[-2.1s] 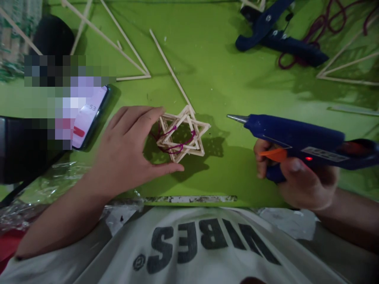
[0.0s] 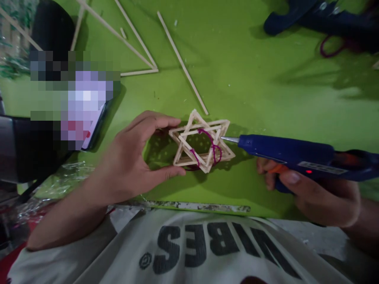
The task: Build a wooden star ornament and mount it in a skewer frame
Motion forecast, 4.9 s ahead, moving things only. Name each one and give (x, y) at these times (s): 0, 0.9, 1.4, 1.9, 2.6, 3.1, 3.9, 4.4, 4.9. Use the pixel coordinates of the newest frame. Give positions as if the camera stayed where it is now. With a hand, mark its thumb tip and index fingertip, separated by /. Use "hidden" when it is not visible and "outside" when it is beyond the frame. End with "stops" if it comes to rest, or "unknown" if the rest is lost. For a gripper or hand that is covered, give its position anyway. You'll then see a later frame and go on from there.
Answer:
blue hot glue gun: (302, 157) (295, 155) (296, 156) (297, 156) (297, 156) (355, 139) (370, 146) (358, 143) (353, 145)
left hand: (183, 166)/(182, 124) (184, 171)/(182, 127) (184, 168)/(183, 127) (180, 168)/(181, 127) (185, 168)/(183, 127) (191, 169)/(184, 129) (189, 164)/(205, 171) (199, 172)/(175, 177) (199, 161)/(195, 168)
right hand: (273, 171)/(266, 172) (271, 177)/(270, 183) (273, 177)/(273, 183) (271, 177)/(271, 182) (272, 172)/(269, 174) (319, 153)/(292, 149) (283, 148)/(285, 140) (280, 148)/(282, 141) (277, 150)/(282, 142)

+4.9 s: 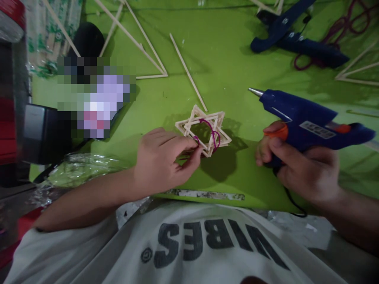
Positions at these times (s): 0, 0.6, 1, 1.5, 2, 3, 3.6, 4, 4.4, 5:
wooden star ornament with purple strings: (202, 131) (202, 131) (203, 132) (202, 132) (203, 131) (202, 129) (199, 119) (188, 107) (184, 103) (189, 118)
blue hot glue gun: (305, 120) (306, 121) (309, 121) (331, 107) (293, 119) (294, 137) stops
left hand: (199, 147)/(196, 154) (178, 142)/(173, 154) (194, 147)/(172, 152) (185, 147)/(179, 122) (189, 150)/(185, 113) (193, 148)/(180, 113) (192, 145)/(165, 110) (184, 156)/(131, 101) (180, 161)/(117, 100) (180, 168)/(124, 115)
right hand: (264, 139)/(267, 132) (265, 140)/(267, 134) (264, 140)/(267, 133) (308, 113)/(284, 127) (298, 120)/(300, 123) (216, 152)/(213, 150) (206, 155)/(209, 143) (189, 161)/(200, 155) (220, 152)/(231, 137) (212, 151)/(209, 147)

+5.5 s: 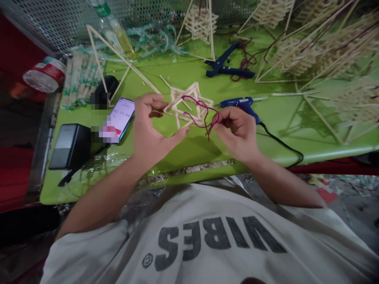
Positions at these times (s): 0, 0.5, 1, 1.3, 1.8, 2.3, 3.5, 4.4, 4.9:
wooden star ornament with purple strings: (188, 106) (192, 112) (192, 112) (192, 112) (192, 113) (190, 111) (190, 111) (191, 115) (182, 121)
left hand: (192, 129)/(163, 101) (194, 132)/(170, 103) (195, 134)/(172, 105) (195, 133)/(173, 107) (194, 135)/(173, 106) (193, 131)/(170, 104) (193, 132)/(169, 104) (191, 132)/(171, 104) (191, 133)/(170, 111)
right hand: (210, 126)/(216, 128) (222, 124)/(227, 116) (222, 128)/(224, 120) (217, 133)/(217, 117) (212, 142)/(221, 132) (230, 148)/(225, 140) (240, 153)/(230, 136) unknown

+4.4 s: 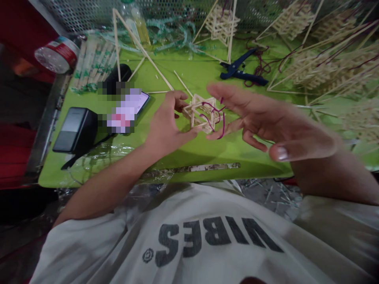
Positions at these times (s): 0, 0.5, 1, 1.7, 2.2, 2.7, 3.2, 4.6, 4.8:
wooden star ornament with purple strings: (203, 114) (194, 119) (197, 117) (195, 115) (195, 118) stops
left hand: (202, 131)/(186, 100) (201, 132)/(184, 107) (193, 120)/(184, 124) (163, 114)/(164, 117) (161, 117)/(160, 120) (162, 119)/(160, 110) (182, 137)/(179, 98) (183, 135)/(180, 104) (183, 136)/(180, 104)

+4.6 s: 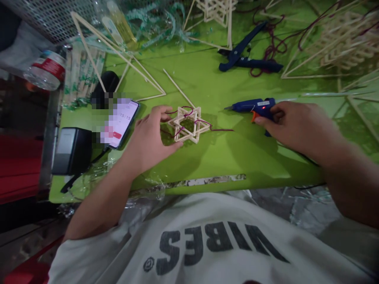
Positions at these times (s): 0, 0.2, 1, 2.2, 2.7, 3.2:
blue hot glue gun: (258, 107) (259, 106) (253, 123) (248, 133) stops
left hand: (179, 144)/(172, 111) (180, 145)/(172, 111) (181, 148)/(174, 120) (190, 140)/(176, 125) stops
right hand: (259, 122)/(267, 122) (260, 118)/(264, 120) (239, 144)/(236, 143) (234, 149)/(243, 148) stops

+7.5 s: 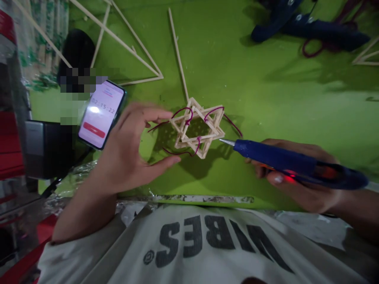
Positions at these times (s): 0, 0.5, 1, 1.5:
blue hot glue gun: (291, 163) (283, 168) (294, 167) (294, 158)
left hand: (172, 152)/(173, 118) (178, 149)/(174, 111) (194, 164)/(174, 116) (195, 159)/(174, 116)
right hand: (257, 175)/(261, 175) (253, 177)/(254, 166) (259, 176)/(265, 173) (262, 173)/(265, 170)

